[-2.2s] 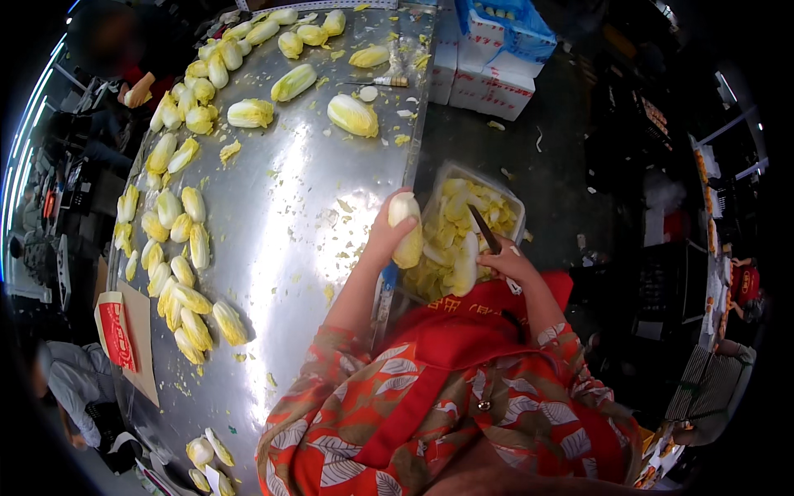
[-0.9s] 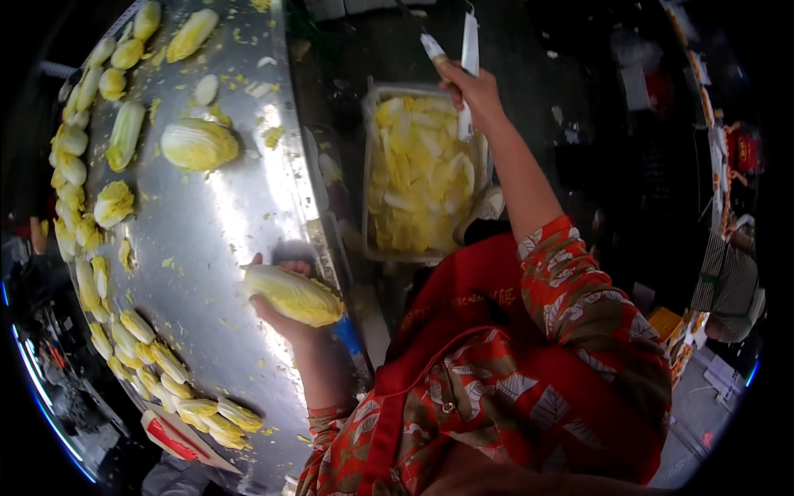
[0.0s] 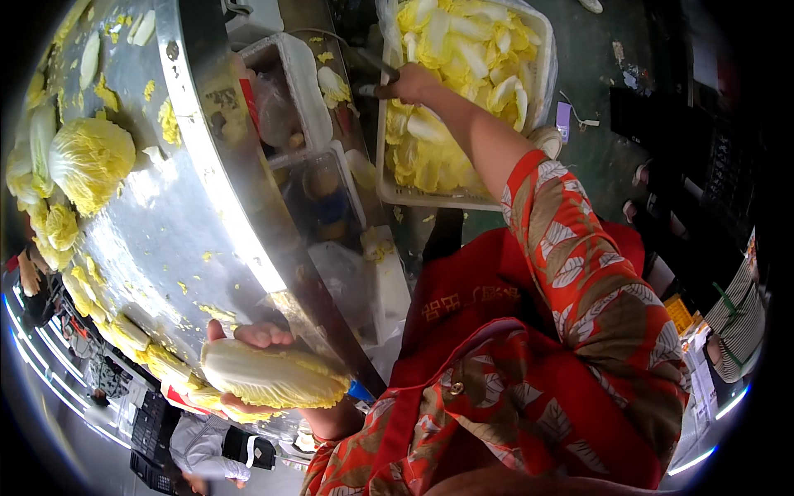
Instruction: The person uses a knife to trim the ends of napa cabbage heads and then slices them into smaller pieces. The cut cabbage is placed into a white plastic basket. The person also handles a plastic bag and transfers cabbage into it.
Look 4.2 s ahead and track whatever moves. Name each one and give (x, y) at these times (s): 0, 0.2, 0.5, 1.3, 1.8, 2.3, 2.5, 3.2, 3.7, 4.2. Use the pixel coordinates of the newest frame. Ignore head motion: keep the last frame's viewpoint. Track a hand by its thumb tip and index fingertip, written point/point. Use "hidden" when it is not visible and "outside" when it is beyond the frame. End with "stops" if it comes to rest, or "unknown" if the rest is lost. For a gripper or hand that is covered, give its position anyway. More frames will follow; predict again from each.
small napa cabbage: (275, 376) (273, 378) (273, 373) (270, 381) (265, 375) (268, 386) (268, 389) (265, 392) (265, 394) (267, 399)
long knife with white handle: (383, 68) (379, 102) (393, 112) (269, 117) (372, 107) (259, 87) (256, 107) (269, 108) (258, 127) (250, 147)
small knife with taped handle: (366, 91) (366, 125) (376, 143) (323, 143) (296, 144) stops
left hand: (217, 401)/(208, 320) (219, 410)/(209, 320) (217, 401)/(214, 313) (214, 404)/(205, 319) (214, 400)/(204, 321) (217, 409)/(200, 329) (207, 408)/(191, 326) (197, 395)/(187, 312) stops
right hand: (375, 94)/(398, 94) (374, 127)/(392, 122) (392, 143)/(409, 140) (294, 135)/(294, 124) (351, 121)/(354, 110) (274, 107)/(279, 102) (273, 127)/(278, 120) (274, 133)/(287, 132) (269, 156)/(280, 145) (270, 168)/(275, 155)

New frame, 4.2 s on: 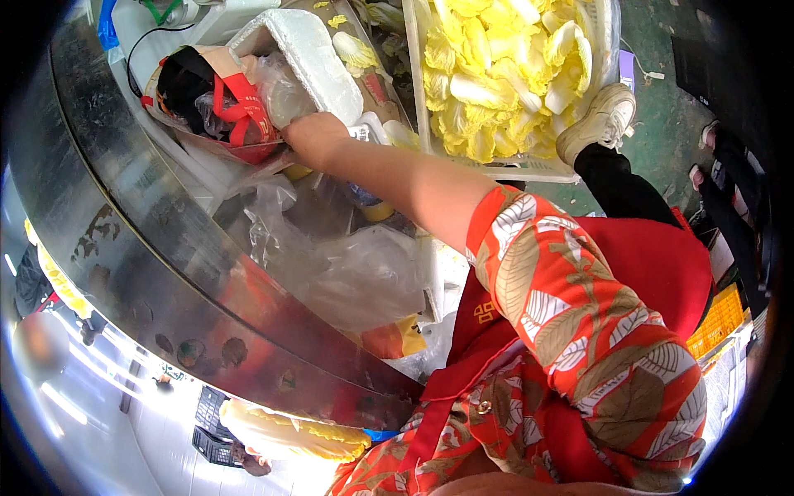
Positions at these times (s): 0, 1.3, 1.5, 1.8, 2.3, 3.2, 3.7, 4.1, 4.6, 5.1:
small napa cabbage: (295, 434) (286, 409) (283, 397) (291, 405) (451, 492) outside outside outside outside (480, 489)
long knife with white handle: (264, 144) (440, 160) (474, 214) (505, 271) outside outside outside (624, 470) outside outside
left hand: (228, 437)/(210, 363) (237, 437)/(219, 359) (235, 432)/(221, 348) (231, 430)/(236, 370) outside outside outside outside outside outside
right hand: (291, 163)/(295, 146) (451, 184)/(442, 169) (474, 240)/(463, 230) (495, 307)/(486, 296) outside outside outside (615, 458)/(641, 443) outside (520, 491)/outside

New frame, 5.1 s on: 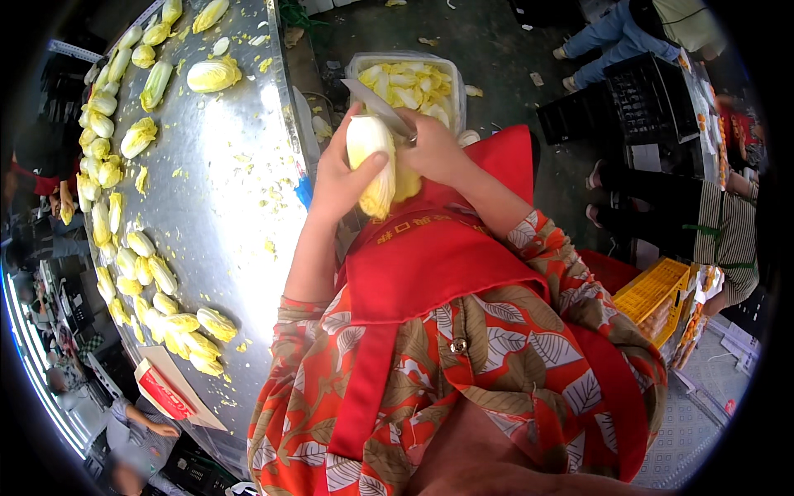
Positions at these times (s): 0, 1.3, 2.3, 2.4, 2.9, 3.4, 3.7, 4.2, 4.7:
small napa cabbage: (371, 162) (370, 162) (381, 167) (378, 167) (342, 169) (357, 179) (357, 187) (286, 189) (209, 286)
long knife with white handle: (383, 110) (394, 109) (372, 120) (378, 116) (410, 83) (359, 139) (379, 128) (405, 114) (426, 125)
left hand: (389, 156)/(360, 108) (378, 146)/(366, 123) (376, 154)/(358, 118) (389, 154)/(365, 131) (337, 158)/(355, 133) (359, 150)/(378, 144) (370, 182)/(386, 162) (258, 163)/(297, 138) (197, 268)/(197, 273)
right hand: (392, 144)/(384, 113) (386, 160)/(375, 127) (392, 151)/(378, 125) (393, 150)/(380, 123) (423, 108)/(424, 83) (384, 139)/(376, 120) (442, 129)/(442, 128) (416, 131)/(426, 134) (434, 144)/(436, 142)

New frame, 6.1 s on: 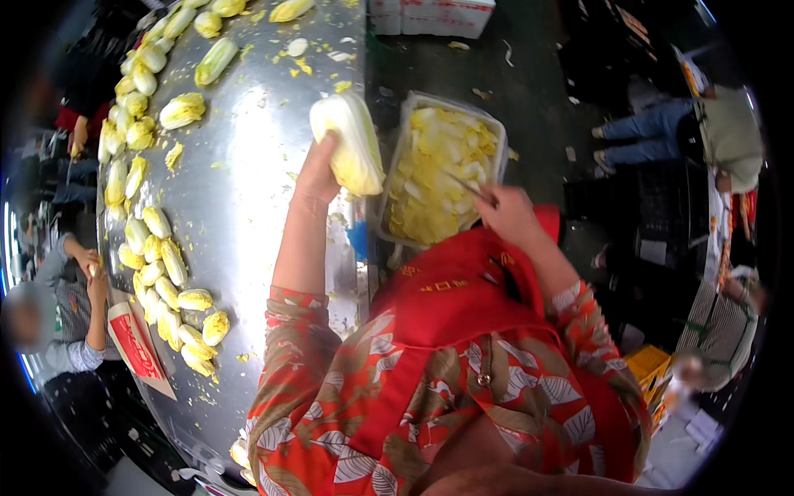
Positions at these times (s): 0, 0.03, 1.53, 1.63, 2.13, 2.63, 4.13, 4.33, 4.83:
large napa cabbage: (349, 143) (358, 149) (452, 225) (454, 209) (463, 199) (481, 171) (451, 179) (436, 186) (451, 189)
long knife with white handle: (470, 190) (475, 183) (466, 186) (470, 179) (477, 167) (509, 147) hidden (482, 155) (491, 159)
left hand: (329, 131)/(349, 115) (348, 139)/(365, 124) (465, 235)/(470, 195) (468, 229)/(465, 186) (480, 218)/(467, 173) (484, 195)/(480, 135) (430, 151)/(442, 145) (407, 156)/(429, 148) (444, 166)/(447, 140)
right hand: (479, 210)/(476, 202) (480, 193)/(476, 182) (491, 193)/(485, 169) (495, 189)/(491, 167) (503, 182)/(499, 164) (504, 170)/(501, 163) (469, 193)/(478, 153) (463, 204)/(460, 169) (472, 210)/(468, 180)

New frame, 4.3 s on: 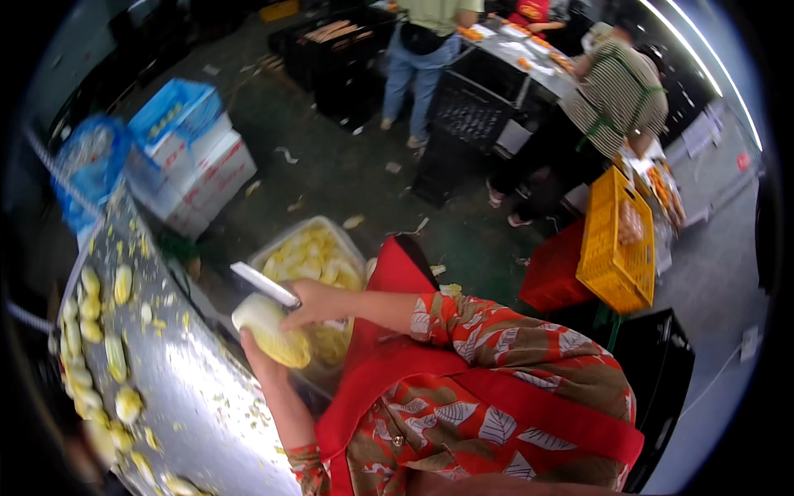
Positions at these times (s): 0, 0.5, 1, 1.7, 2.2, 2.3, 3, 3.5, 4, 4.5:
large napa cabbage: (272, 330) (277, 324) (288, 320) (268, 314) (274, 308) (271, 314) (282, 313) (277, 327) (276, 314) (271, 315)
long knife with white handle: (269, 286) (277, 282) (290, 258) (300, 250) (294, 240) (293, 243) (280, 272) (294, 250) (270, 269) (275, 265)
left hand: (242, 329)/(255, 307) (258, 317)/(249, 297) (256, 313)/(267, 294) (265, 314)/(247, 297) (253, 311)/(264, 290) (247, 312)/(265, 287) (267, 314)/(268, 294) (240, 319)/(271, 292) (281, 315)/(251, 292) (276, 316)/(244, 296)
right hand: (286, 329)/(272, 306) (297, 324)/(284, 307) (302, 301)/(291, 292) (311, 275)/(306, 257) (293, 281)/(296, 266) (295, 279)/(297, 258) (299, 309)/(279, 278) (303, 278)/(296, 258) (288, 310)/(271, 284) (292, 304)/(274, 283)

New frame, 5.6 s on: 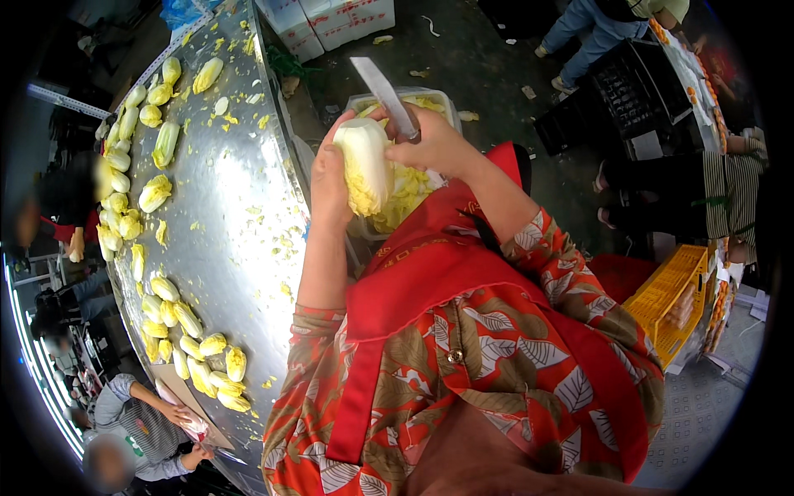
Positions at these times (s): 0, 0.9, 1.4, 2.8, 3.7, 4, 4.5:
large napa cabbage: (365, 165) (374, 177) (380, 177) (374, 175) (369, 171) (352, 150) (351, 133)
long knife with white handle: (388, 100) (398, 128) (402, 121) (403, 119) (401, 112) (419, 107) (392, 115)
left hand: (327, 142)/(353, 116) (349, 148)/(367, 129) (356, 148)/(370, 134) (379, 174)/(364, 140) (362, 161)/(367, 144) (339, 144)/(338, 130) (338, 136)/(332, 116)
right hand: (389, 154)/(374, 124) (398, 169)/(379, 129) (402, 161)/(388, 130) (397, 156)/(393, 133) (398, 156)/(384, 132) (418, 144)/(409, 117) (379, 139)/(381, 132)

